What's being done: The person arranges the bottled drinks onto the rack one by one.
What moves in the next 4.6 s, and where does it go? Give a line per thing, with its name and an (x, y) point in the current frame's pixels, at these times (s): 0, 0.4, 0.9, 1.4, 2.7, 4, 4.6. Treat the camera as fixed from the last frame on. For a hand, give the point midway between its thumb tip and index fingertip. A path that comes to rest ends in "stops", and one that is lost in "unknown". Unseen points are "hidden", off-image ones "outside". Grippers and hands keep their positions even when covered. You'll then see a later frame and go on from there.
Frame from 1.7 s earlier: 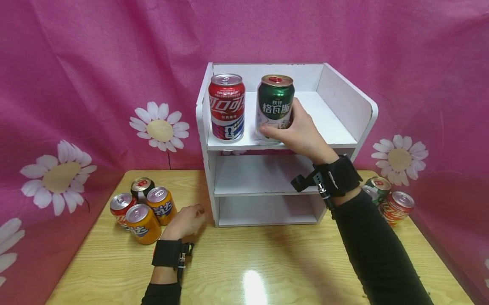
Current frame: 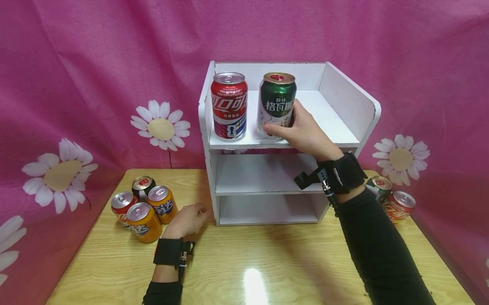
left hand: (213, 208) (214, 208) (217, 211) (214, 211) (174, 240) (150, 213) (154, 211)
right hand: (271, 115) (271, 115) (287, 118) (314, 154) (328, 227) stops

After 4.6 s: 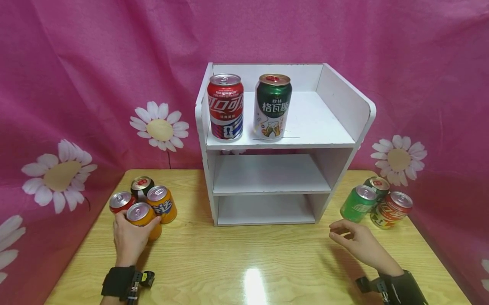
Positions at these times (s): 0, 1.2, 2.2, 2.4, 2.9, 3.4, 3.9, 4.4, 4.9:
orange Fanta can: (143, 221) (149, 226) (195, 208) (204, 206) (232, 193) (278, 176) (323, 157) (339, 130) (336, 124)
left hand: (152, 211) (159, 213) (208, 197) (217, 194) (244, 183) (290, 169) (332, 151) (348, 122) (346, 114)
right hand: (328, 227) (327, 228) (325, 227) (324, 227) (322, 228) (318, 227) stops

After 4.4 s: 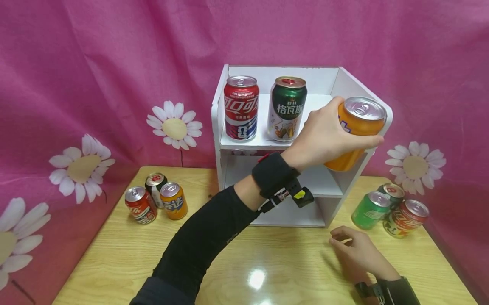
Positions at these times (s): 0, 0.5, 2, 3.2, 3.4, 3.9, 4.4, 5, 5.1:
orange Fanta can: (355, 134) (351, 127) (351, 115) (350, 111) stops
left hand: (364, 126) (362, 118) (351, 106) (342, 122) stops

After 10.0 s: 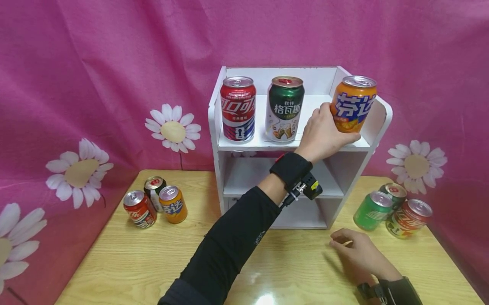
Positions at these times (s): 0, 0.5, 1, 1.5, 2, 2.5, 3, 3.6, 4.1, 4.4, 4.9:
bright green Sprite can: (373, 211) (373, 211) (373, 211) (373, 211) (373, 211) (373, 211) (372, 211) (372, 210) (372, 210) (369, 210) (363, 208)
left hand: (344, 123) (345, 123) (344, 123) (336, 151) (278, 207) (224, 200) (204, 191) (220, 195) (217, 197) stops
right hand: (329, 236) (329, 236) (331, 236) (334, 233) (342, 233) (374, 228) (375, 211) (374, 203) (372, 202) (370, 201) (363, 198)

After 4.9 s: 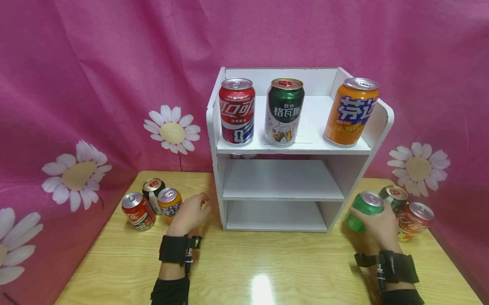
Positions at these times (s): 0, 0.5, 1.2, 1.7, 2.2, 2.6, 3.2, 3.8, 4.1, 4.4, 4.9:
bright green Sprite can: (364, 211) (363, 213) (362, 215) (345, 215) (327, 199) (321, 193) (306, 184) (302, 180) (299, 179) (297, 178) (291, 177)
right hand: (364, 201) (360, 202) (355, 207) (340, 207) (323, 193) (317, 187) (302, 178) (300, 172) (296, 174) (292, 175) (286, 174)

